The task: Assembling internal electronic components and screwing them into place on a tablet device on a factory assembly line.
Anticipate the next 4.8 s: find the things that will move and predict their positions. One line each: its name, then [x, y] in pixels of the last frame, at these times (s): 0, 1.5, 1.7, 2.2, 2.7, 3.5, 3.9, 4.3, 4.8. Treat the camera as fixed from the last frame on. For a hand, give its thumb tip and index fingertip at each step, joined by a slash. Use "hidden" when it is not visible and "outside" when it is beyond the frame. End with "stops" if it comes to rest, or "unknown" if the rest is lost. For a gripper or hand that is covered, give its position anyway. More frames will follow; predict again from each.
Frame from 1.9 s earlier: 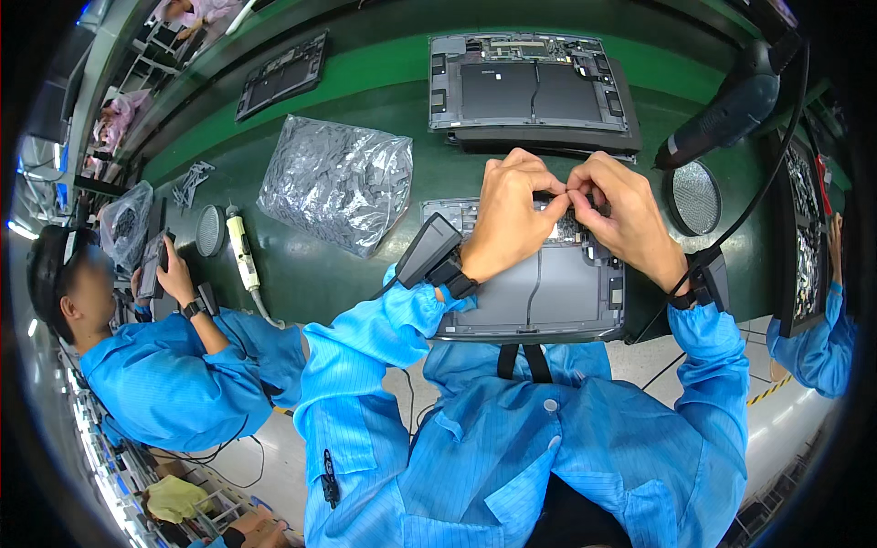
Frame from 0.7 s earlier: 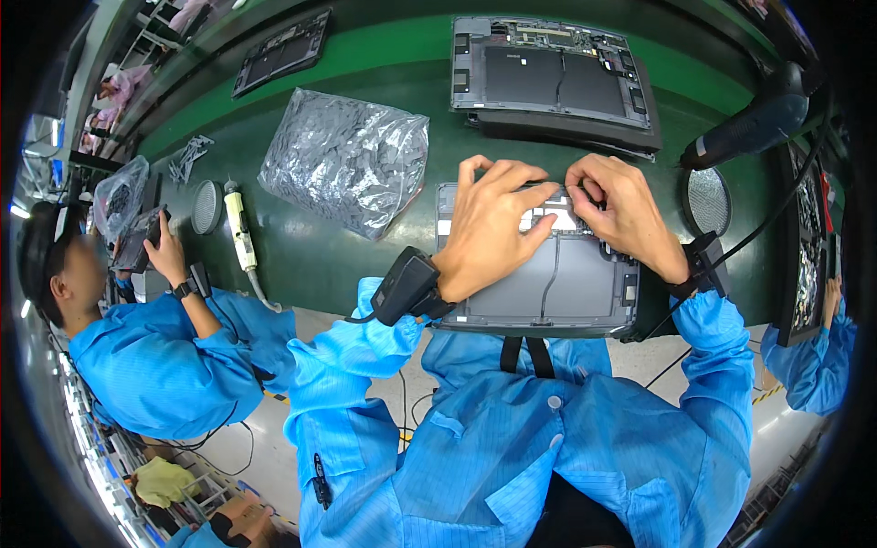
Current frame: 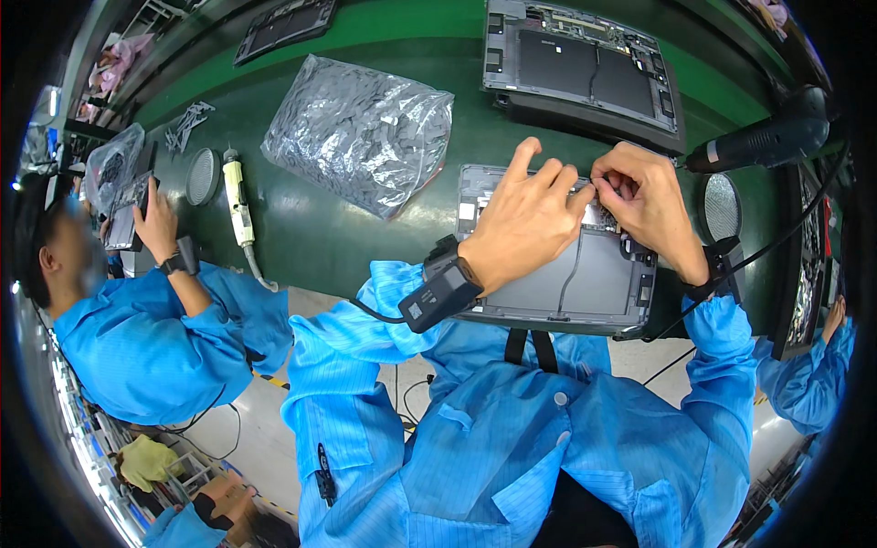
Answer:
thin black pry tool: hidden [677, 235] [675, 235] [660, 239] [631, 172] [623, 177] [641, 214] [691, 237] [691, 237]
left hand: [575, 215]/[588, 190] [556, 216]/[579, 188] [558, 215]/[580, 189] [562, 217]/[583, 190] [567, 221]/[584, 189] stops
right hand: [604, 185]/[606, 176] [687, 249]/[696, 238] [686, 253]/[694, 246] [669, 233]/[671, 236] [610, 176]/[616, 164] [611, 184]/[610, 178] [632, 225]/[640, 201] [606, 197]/[608, 188] [604, 200]/[609, 196]

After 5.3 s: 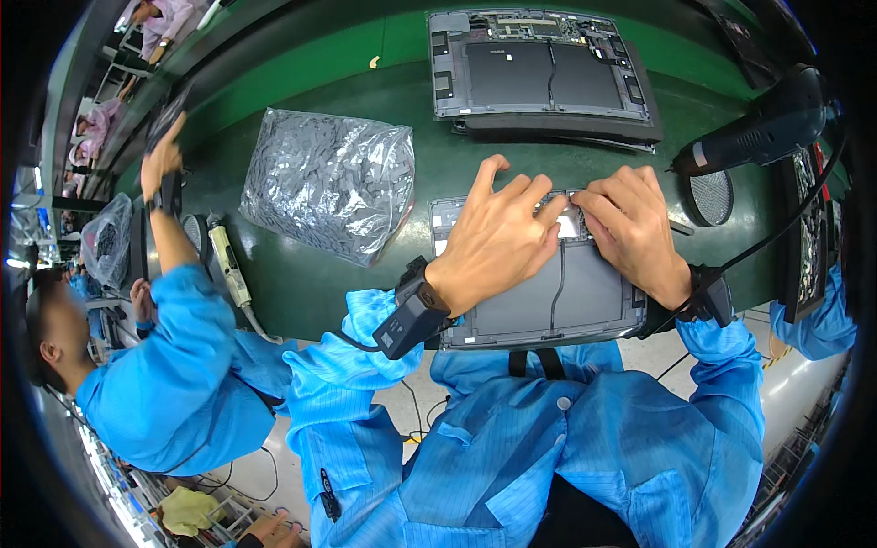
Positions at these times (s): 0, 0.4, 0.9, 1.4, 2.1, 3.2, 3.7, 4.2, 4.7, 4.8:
open gray tablet chassis: [540, 271] [540, 271] [540, 271] [540, 265] outside outside stops
open gray tablet chassis: [539, 66] [539, 66] [539, 66] [539, 66] [539, 66] [534, 49] [476, 199] [537, 260] stops
left hand: [549, 228]/[558, 202] [547, 225]/[559, 201] [547, 228]/[565, 202] [441, 276]/[416, 231] [291, 8]/outside [442, 38]/[438, 39] [367, 209]/[353, 188] [441, 263]/[422, 228] [538, 200]/[536, 178] [539, 198]/[538, 179]
right hand: [589, 212]/[584, 198] [589, 210]/[583, 197] [611, 218]/[589, 197] [624, 263]/[640, 212] [724, 175]/[710, 179] [614, 64]/[623, 54] [642, 266]/[654, 198] [632, 292]/[646, 254] [578, 199]/[579, 187] [575, 200]/[578, 189]

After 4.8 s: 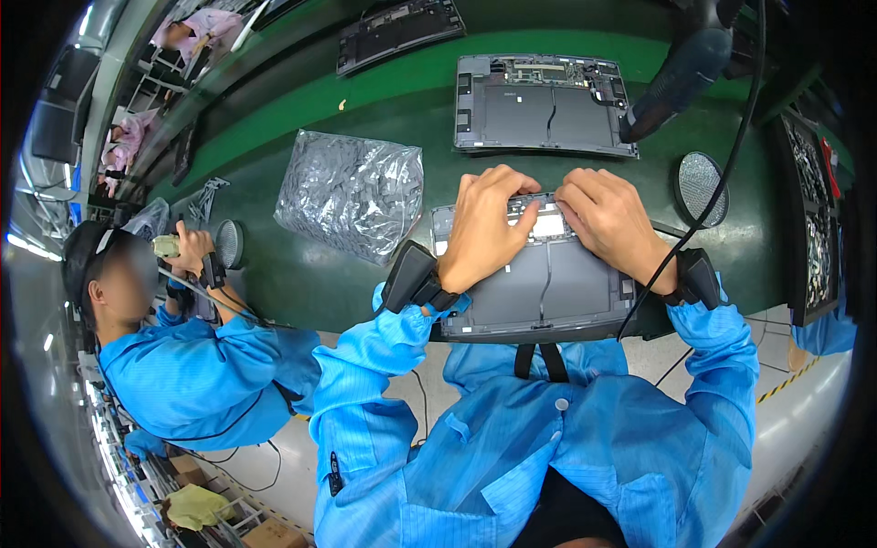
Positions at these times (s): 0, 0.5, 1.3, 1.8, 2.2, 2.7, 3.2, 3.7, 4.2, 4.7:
left hand: [535, 207]/[533, 190] [538, 202]/[538, 190] [552, 199]/[551, 189] [561, 193]/[560, 185] [560, 197]/[557, 190] [557, 198]/[555, 192] [555, 198]/[553, 187] [556, 197]/[552, 187] [556, 185]/[549, 181] [562, 193]/[559, 181]
right hand: [567, 208]/[568, 197] [562, 200]/[564, 193] [572, 193]/[577, 189] [573, 195]/[579, 189] [571, 194]/[577, 190] [568, 197]/[575, 194] [570, 196]/[575, 193] [570, 196]/[574, 193] [572, 189]/[575, 181] [574, 186]/[577, 179]

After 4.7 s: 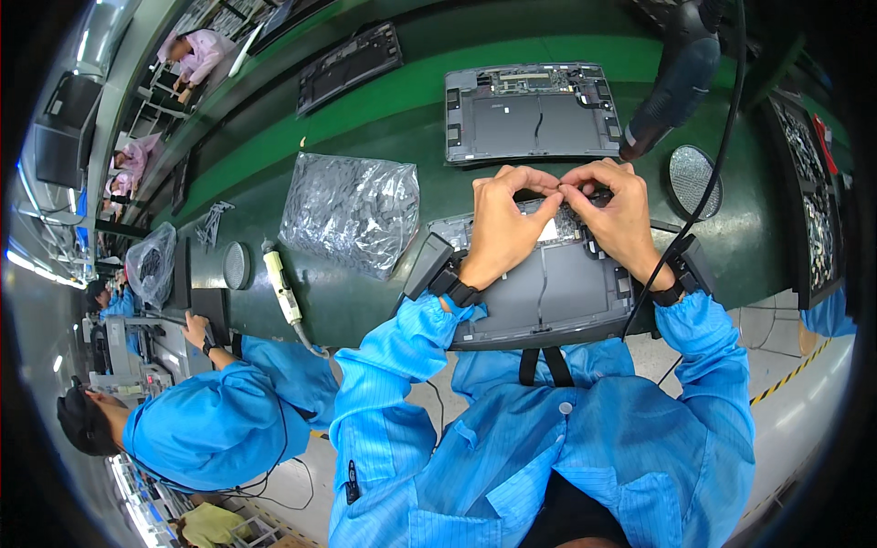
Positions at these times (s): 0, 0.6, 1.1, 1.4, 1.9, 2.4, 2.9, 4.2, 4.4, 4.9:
left hand: [554, 198]/[549, 187] [557, 198]/[542, 170] [558, 199]/[545, 168] [553, 198]/[543, 167] [560, 196]/[553, 189] [558, 200]/[553, 191] [532, 230]/[541, 214] [535, 236]/[542, 209] stops
right hand: [565, 191]/[567, 184] [566, 199]/[567, 189] [566, 197]/[570, 187] [566, 190]/[568, 190] [567, 186]/[572, 181] [565, 192]/[571, 186] [559, 204]/[564, 199] [554, 198]/[554, 197] [556, 194]/[552, 188] [549, 192]/[554, 187]

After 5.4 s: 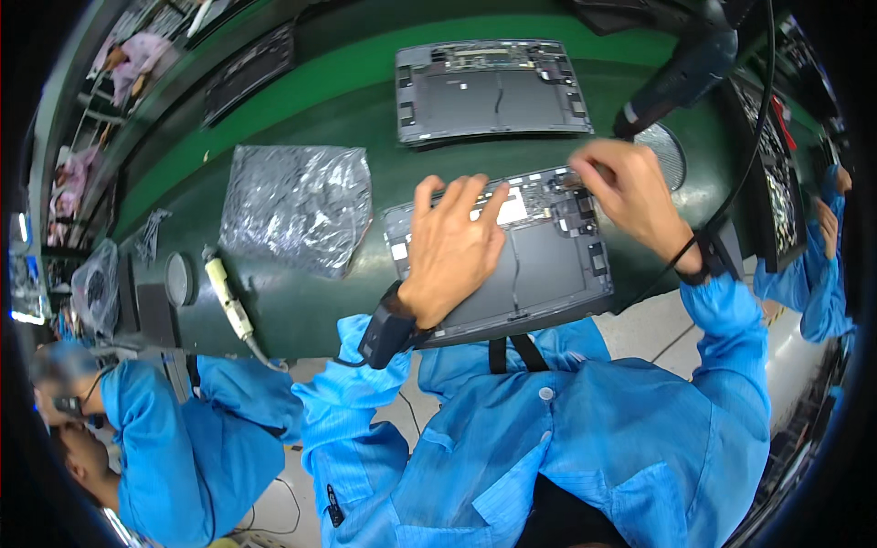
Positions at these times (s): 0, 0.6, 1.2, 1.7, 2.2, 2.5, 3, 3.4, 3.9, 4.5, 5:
thin black pry tool: hidden [537, 166] [560, 138] [543, 153] [539, 160] [532, 166] [589, 172] [628, 178] stops
right hand: [574, 172]/[577, 167] [551, 170]/[543, 165] [544, 148]/[542, 132] [527, 168]/[522, 157] [527, 169]/[523, 163] [527, 176]/[523, 168] [544, 204]/[542, 186] [532, 187]/[532, 178] [529, 186]/[532, 180] [542, 195]/[532, 182] [543, 198]/[531, 183]

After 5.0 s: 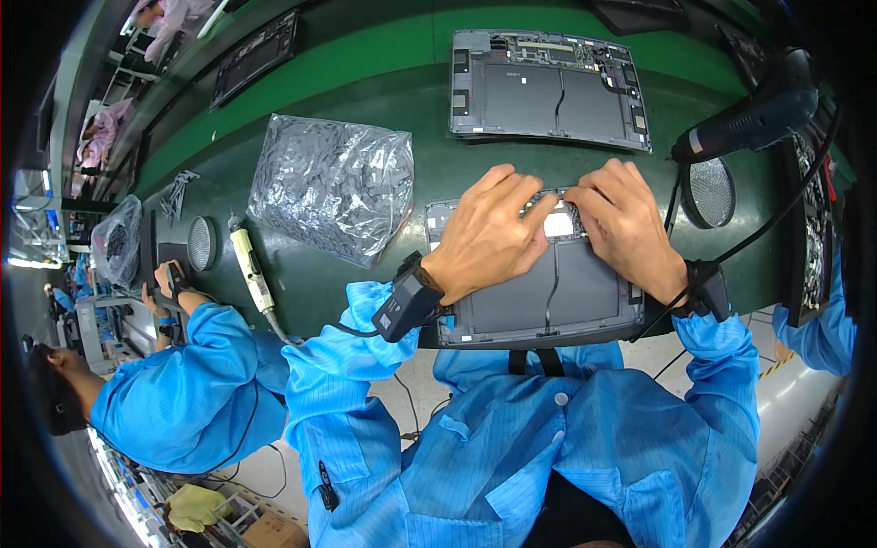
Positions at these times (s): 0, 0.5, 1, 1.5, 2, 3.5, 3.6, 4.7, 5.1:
open gray tablet chassis: [536, 267] [536, 267] [536, 267] [536, 267] [536, 267] [497, 288] [498, 286] [518, 286] [518, 286]
thin black pry tool: [673, 201] [673, 201] [673, 201] [673, 201] [673, 201] [673, 201] [673, 201] [673, 209] [667, 221]
left hand: [532, 224]/[555, 199] [533, 222]/[555, 199] [530, 224]/[559, 200] [527, 222]/[556, 200] [524, 228]/[555, 205] [375, 310]/[332, 250] [374, 311]/[330, 251] [497, 277]/[509, 234] [525, 261]/[536, 227]
right hand: [586, 211]/[575, 195] [588, 212]/[574, 196] [597, 219]/[575, 196] [594, 222]/[572, 199] [592, 226]/[572, 202] [618, 288]/[651, 223] [618, 289]/[651, 224] [664, 221]/[677, 208] [666, 219]/[668, 208]

